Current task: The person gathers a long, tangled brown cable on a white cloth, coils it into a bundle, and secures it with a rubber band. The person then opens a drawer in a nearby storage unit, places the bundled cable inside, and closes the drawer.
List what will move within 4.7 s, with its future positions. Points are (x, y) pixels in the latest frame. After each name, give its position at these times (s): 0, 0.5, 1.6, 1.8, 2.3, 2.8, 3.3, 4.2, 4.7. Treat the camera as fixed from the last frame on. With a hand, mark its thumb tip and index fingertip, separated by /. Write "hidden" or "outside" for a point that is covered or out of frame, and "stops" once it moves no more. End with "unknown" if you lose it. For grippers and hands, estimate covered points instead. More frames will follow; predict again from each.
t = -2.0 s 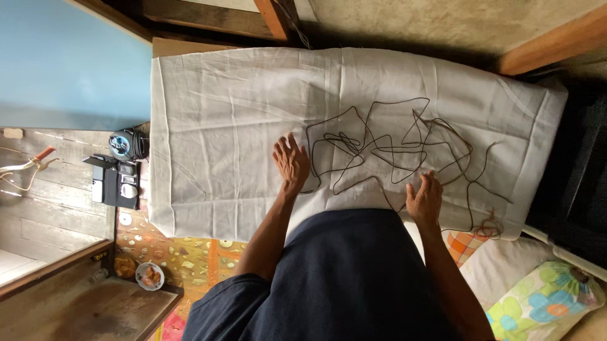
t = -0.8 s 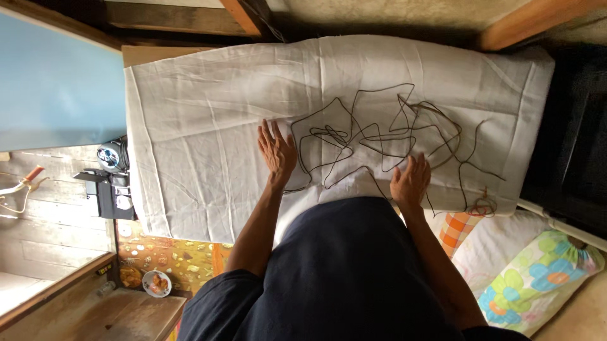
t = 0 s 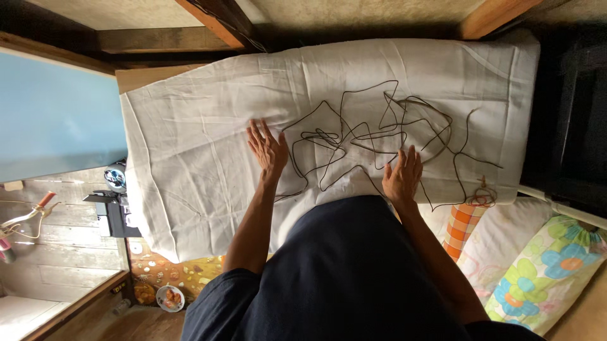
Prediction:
left hand: (282, 133)/(261, 118) (296, 141)/(274, 125) (305, 149)/(278, 124) (305, 149)/(278, 124) (305, 153)/(278, 124) (303, 154)/(277, 124) (302, 153)/(277, 123) (307, 144)/(296, 127) (311, 131)/(304, 112)
right hand: (385, 165)/(400, 149) (382, 164)/(397, 145) (364, 198)/(364, 193) (358, 206)/(364, 194) (357, 209)/(356, 201) (357, 199)/(364, 205) (360, 204)/(369, 212) (374, 189)/(375, 175) (377, 181)/(376, 177)

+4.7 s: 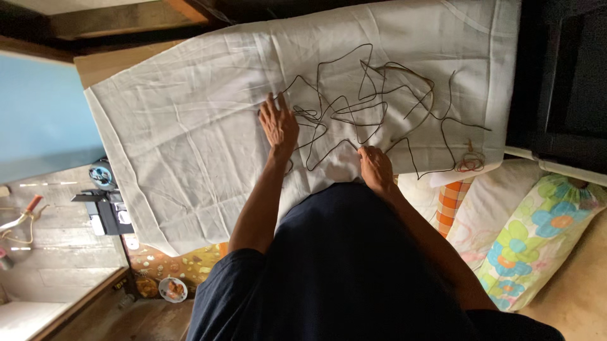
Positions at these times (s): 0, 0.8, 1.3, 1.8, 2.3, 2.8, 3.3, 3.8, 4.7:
left hand: (289, 110)/(279, 91) (299, 105)/(299, 104) (316, 125)/(321, 122) (311, 125)/(312, 114) (314, 126)/(314, 122) (312, 122)/(312, 119) (332, 128)/(322, 94) (339, 123)/(344, 120) (301, 100)/(310, 100)
right hand: (361, 157)/(360, 152) (355, 143)/(364, 135) (348, 121)/(351, 103) (361, 106)/(358, 105) (378, 91)/(370, 93) (388, 86)/(378, 85) (374, 93)/(363, 91) (347, 115)/(336, 112) (348, 111)/(350, 108)

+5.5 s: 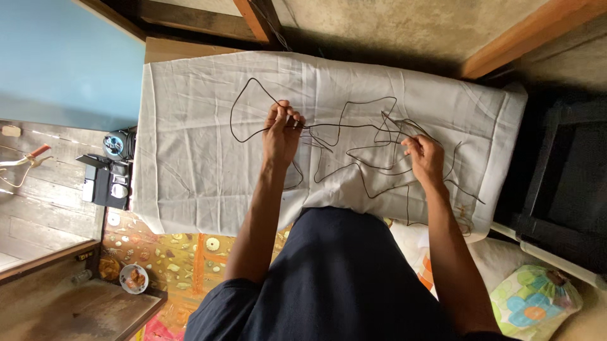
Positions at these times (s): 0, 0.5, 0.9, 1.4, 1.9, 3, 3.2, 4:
long tangled brown cable: (365, 133) (365, 143) (367, 148) (365, 145) (367, 149) (374, 146) stops
left hand: (279, 108)/(285, 105) (290, 122)/(296, 115) (303, 134)/(309, 135) (299, 143)/(278, 149) (344, 147)/(345, 129) (346, 145)/(355, 131) (350, 155)/(356, 151) (346, 147)/(351, 139)
right hand: (407, 138)/(406, 143) (425, 133)/(415, 138) (421, 139)/(412, 141) (418, 152)/(408, 152) (385, 147)/(376, 150) (362, 158)/(364, 160) (358, 159)/(361, 159) (367, 161)/(366, 165)

